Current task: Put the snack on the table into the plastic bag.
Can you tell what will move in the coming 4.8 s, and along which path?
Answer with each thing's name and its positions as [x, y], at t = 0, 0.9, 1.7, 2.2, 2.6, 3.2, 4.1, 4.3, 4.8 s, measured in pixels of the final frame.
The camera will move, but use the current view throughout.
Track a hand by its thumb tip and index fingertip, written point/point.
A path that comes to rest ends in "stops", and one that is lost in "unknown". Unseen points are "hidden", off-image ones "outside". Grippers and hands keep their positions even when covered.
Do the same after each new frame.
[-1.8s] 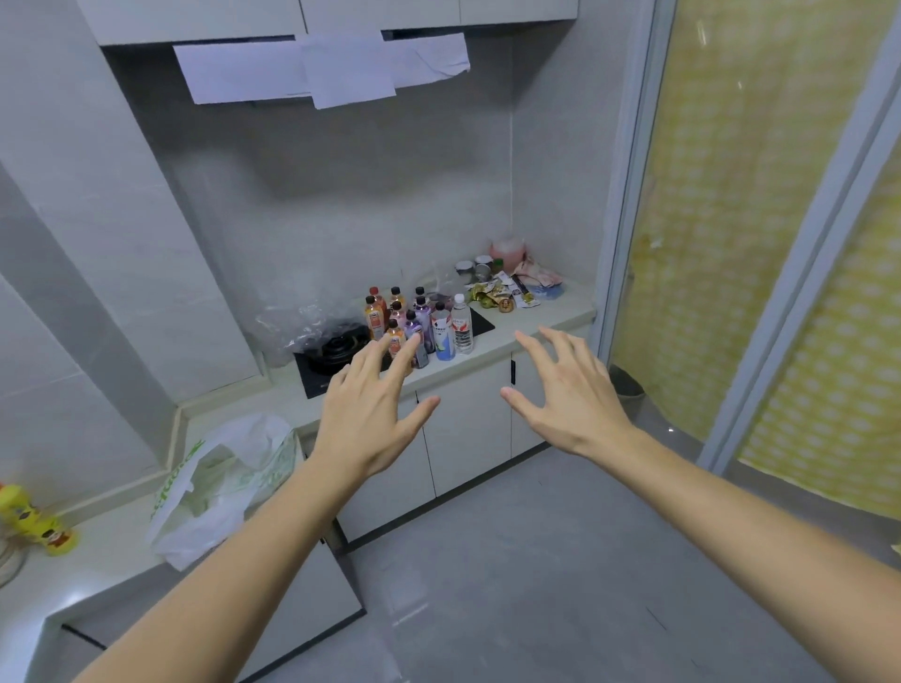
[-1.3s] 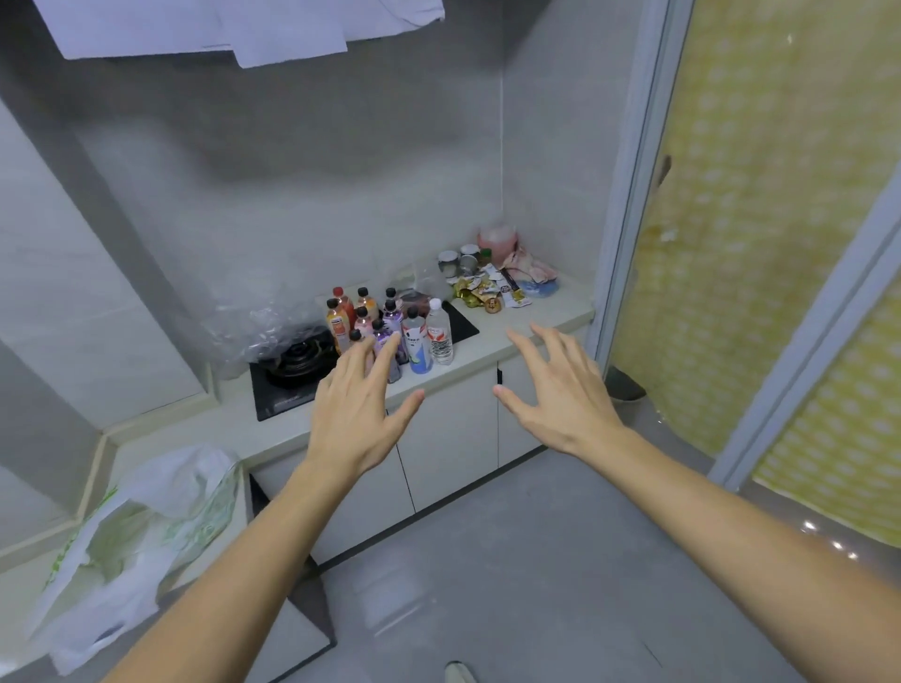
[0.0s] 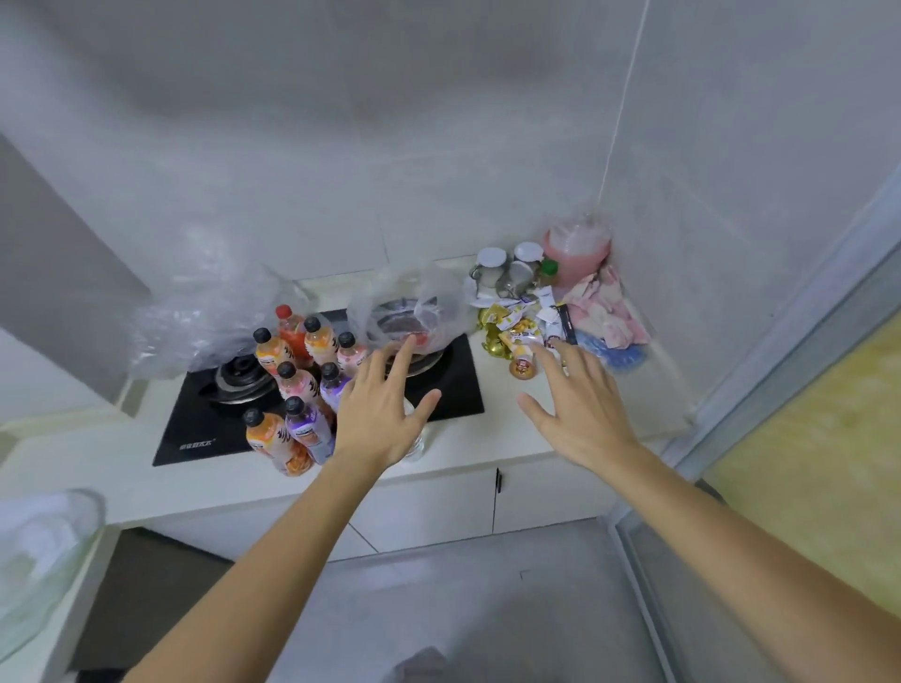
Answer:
clear plastic bag with red print: [411, 310] [411, 310] [411, 303] [433, 274] [470, 294] [492, 341] [508, 371] [515, 371] [519, 375]
left hand: [434, 387]/[408, 337] [395, 315]/[377, 290] [380, 294]/[378, 293] [399, 270]/[399, 262] [422, 275]/[420, 276] [436, 335]/[439, 318] [468, 370]/[462, 351] [471, 366]/[461, 354] [485, 363]/[467, 353]
right hand: [523, 396]/[536, 346] [431, 312]/[429, 287] [446, 290]/[448, 278] [491, 254]/[490, 242] [519, 253]/[516, 243] [564, 308]/[534, 286] [575, 332]/[561, 330] [575, 326]/[571, 327] [566, 343]/[575, 329]

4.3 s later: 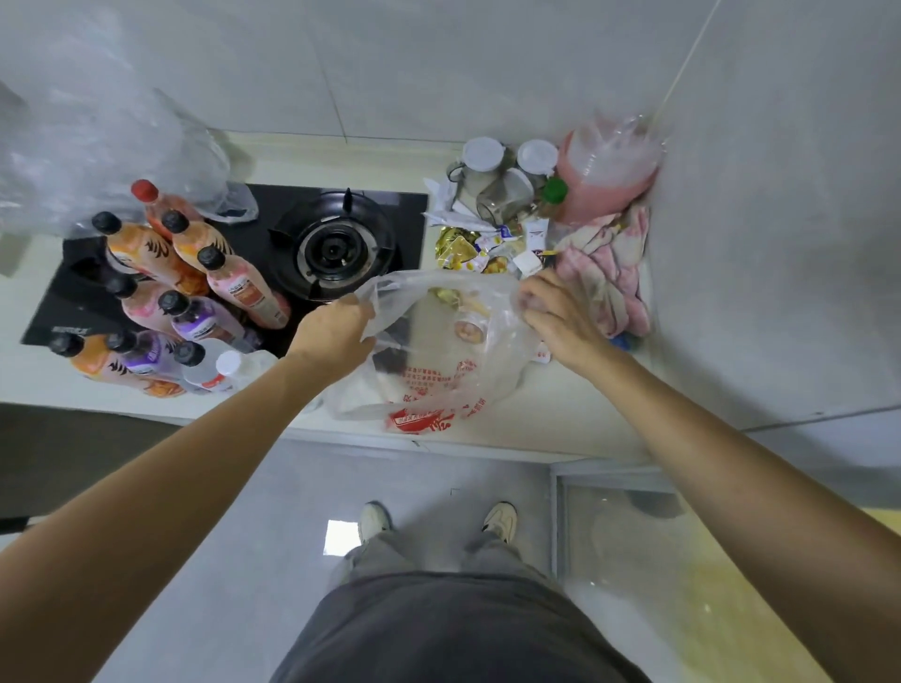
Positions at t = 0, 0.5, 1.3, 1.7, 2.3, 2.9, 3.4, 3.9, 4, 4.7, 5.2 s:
clear plastic bag with red print: [436, 352] [445, 354] [449, 352] [444, 349] [451, 358] [458, 392] [458, 397] [455, 414] [457, 415] [463, 415] [479, 384]
left hand: [372, 337]/[367, 314] [395, 335]/[378, 313] [383, 359]/[379, 340] [390, 368]/[400, 322] [387, 346]/[362, 335] [386, 433]/[409, 377] [406, 395]/[418, 350] [394, 434]/[403, 379] [392, 440]/[404, 388] [405, 444]/[422, 368] [415, 403]/[438, 339]
right hand: [528, 319]/[523, 318] [512, 336]/[538, 314] [498, 349]/[536, 340] [533, 363]/[521, 339] [507, 357]/[537, 352] [504, 434]/[533, 410] [512, 396]/[511, 384] [498, 444]/[508, 389] [502, 448]/[505, 387] [506, 456]/[510, 384] [515, 422]/[525, 348]

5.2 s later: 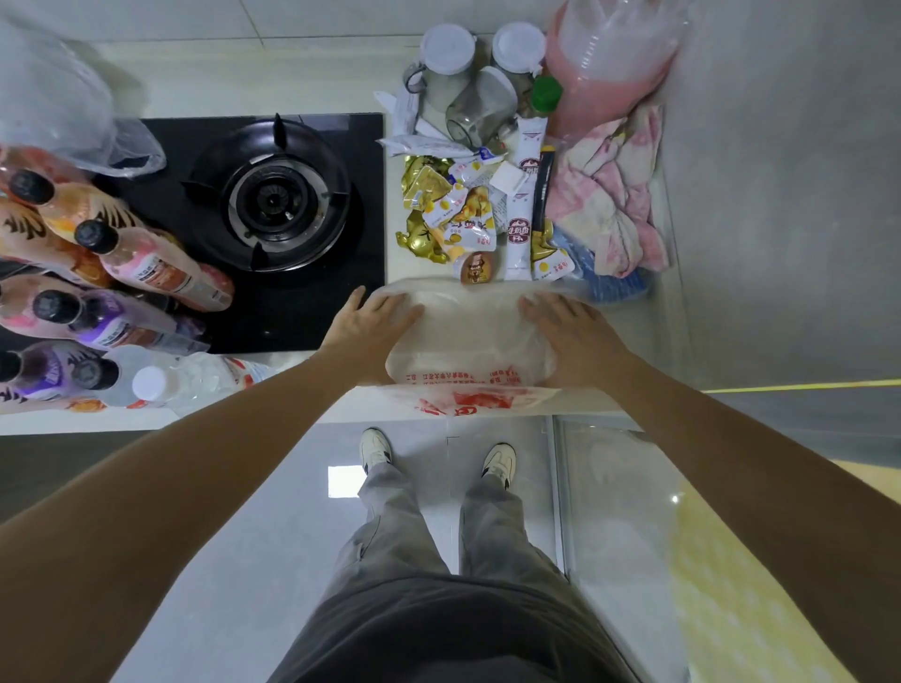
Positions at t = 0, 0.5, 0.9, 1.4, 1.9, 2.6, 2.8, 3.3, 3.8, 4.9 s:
small round brown-lidded snack cup: [477, 268] [477, 268] [477, 268] [477, 268] [477, 268] [477, 268] [499, 259] [480, 250] [464, 362] [485, 340]
white stick sachet with brown logo: [518, 232] [518, 232] [518, 232] [518, 232] [518, 232] [518, 232] [517, 228] [532, 210] [518, 336] [513, 345]
left hand: [402, 381]/[420, 301] [389, 375]/[405, 328] [415, 397]/[412, 316] [414, 393]/[417, 310] [443, 361]/[435, 293] [472, 254]/[457, 260] [474, 256]/[458, 262] [455, 246]/[447, 250] [444, 346]/[433, 355] [461, 293]/[454, 302]
right hand: [520, 389]/[523, 300] [536, 361]/[541, 315] [513, 404]/[529, 319] [523, 405]/[526, 322] [527, 346]/[520, 292] [523, 255]/[525, 223] [509, 258]/[508, 234] [520, 217]/[531, 207] [514, 340]/[525, 332] [541, 285]/[538, 279]

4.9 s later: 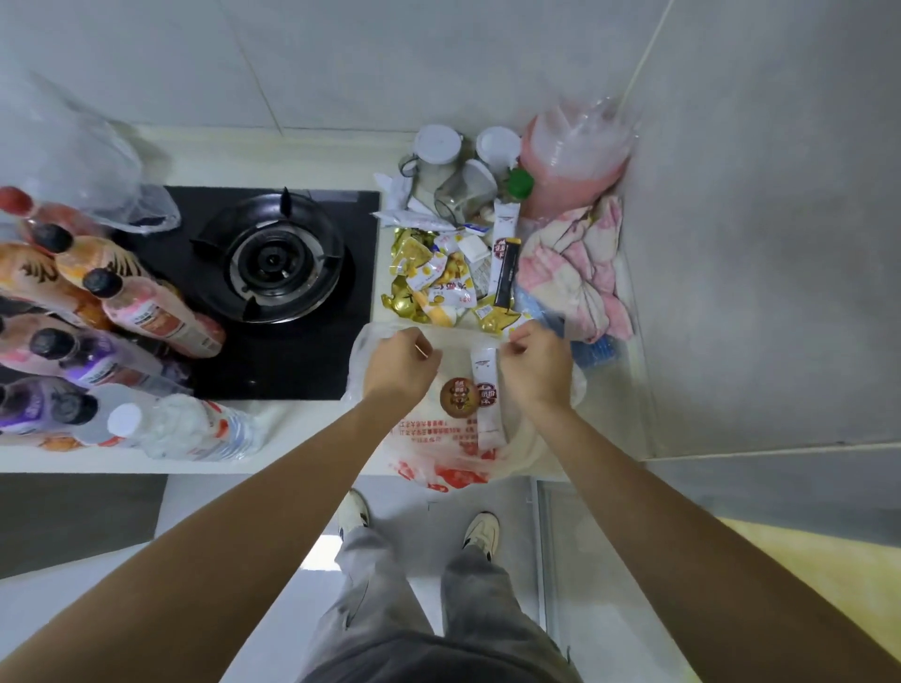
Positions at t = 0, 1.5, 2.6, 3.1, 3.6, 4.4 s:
black stick sachet: [507, 273] [484, 360] [429, 395] stops
small gold and white snack packet: [425, 269] [428, 338] [398, 400] stops
large pale yellow snack pouch: [449, 290] [449, 290] [449, 290] [449, 290] [449, 274] [405, 327]
small gold and white snack packet: [497, 317] [497, 317] [497, 317] [497, 317] [478, 306] [481, 349]
left hand: [437, 350]/[429, 357] [414, 344]/[413, 344] [439, 301]/[424, 288] [468, 295]/[439, 259] [445, 266]/[434, 275] [389, 308]/[383, 315]
right hand: [511, 345]/[509, 340] [472, 360]/[483, 354] [498, 302]/[501, 300] [498, 320]/[521, 283] [508, 329]/[515, 297] [496, 351]/[505, 340]

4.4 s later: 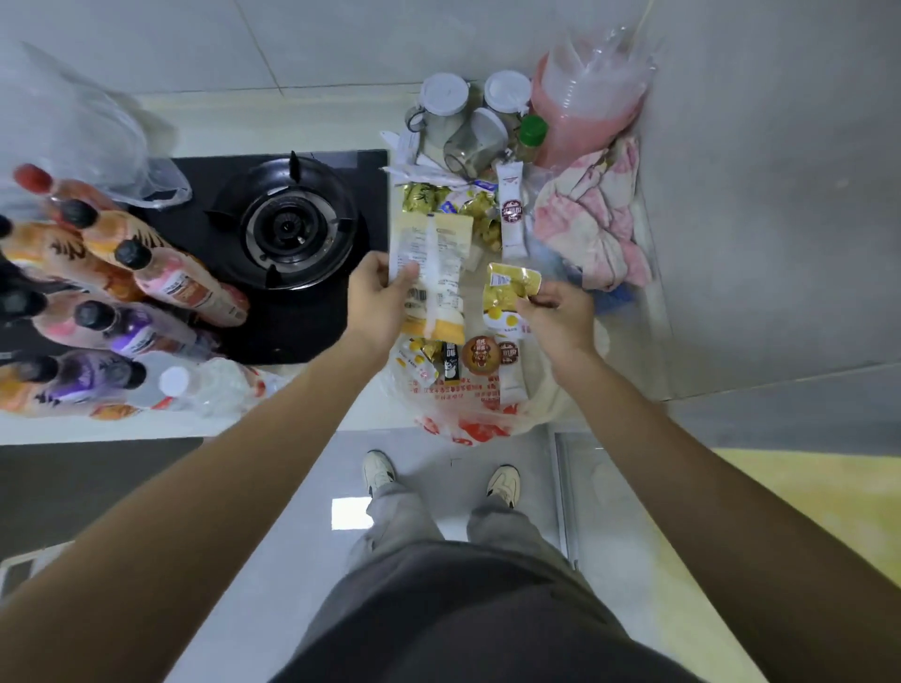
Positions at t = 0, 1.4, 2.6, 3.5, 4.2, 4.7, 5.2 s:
large pale yellow snack pouch: [434, 277] [439, 341] [428, 325] stops
small gold and white snack packet: [508, 296] [503, 338] [484, 320] stops
white stick sachet with brown logo: [511, 210] [511, 210] [494, 208] [505, 356] [530, 349] stops
gold foil snack pack: [415, 241] [415, 241] [415, 241] [415, 241] [415, 241] [433, 247] [419, 233]
left hand: [411, 264]/[406, 272] [421, 327]/[410, 310] [428, 257]/[439, 237] [456, 350]/[478, 339] [450, 293]/[443, 269] [429, 263]/[419, 233] [419, 256]/[398, 223]
right hand: [517, 303]/[525, 292] [530, 340]/[527, 337] [507, 236]/[509, 192] [505, 356]/[514, 352] [502, 285]/[500, 260] [471, 226]/[475, 197] [478, 237]/[472, 212]

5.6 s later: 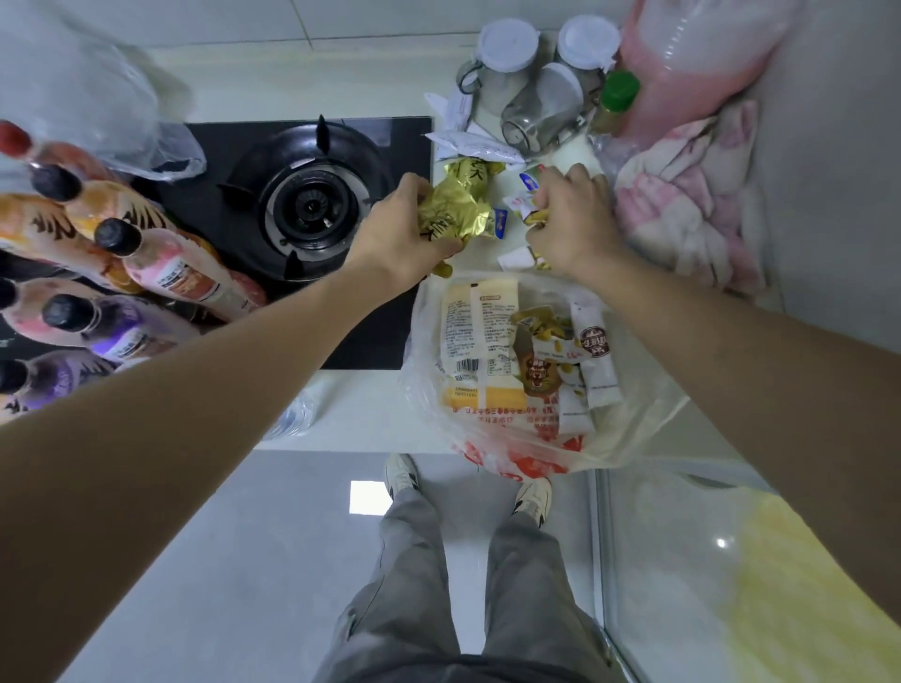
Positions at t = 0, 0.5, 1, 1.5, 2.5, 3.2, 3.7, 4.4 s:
gold foil snack pack: [455, 210] [505, 310] [504, 326] [461, 358] stops
small gold and white snack packet: [529, 210] [565, 320] [560, 329] [576, 340] stops
small white and gold nut packet: hidden [565, 251] [565, 251] [565, 251] [546, 243] [580, 318] [566, 362] [573, 366]
tiny blue-labelled snack packet: [496, 223] [496, 223] [496, 223] [496, 223] [491, 229] [516, 306] [529, 347] [535, 386]
left hand: [459, 245]/[431, 201] [509, 346]/[487, 297] [512, 360]/[487, 318] [513, 298]/[482, 268] [503, 242]/[495, 217] [542, 331]/[527, 291] [550, 365]/[541, 322] [488, 236]/[475, 199]
right hand: [543, 230]/[543, 203] [574, 345]/[580, 321] [556, 364]/[582, 336] [567, 290]/[579, 270] [561, 250]/[558, 228] [569, 322]/[588, 300] [577, 331]/[576, 308] [544, 234]/[546, 199]

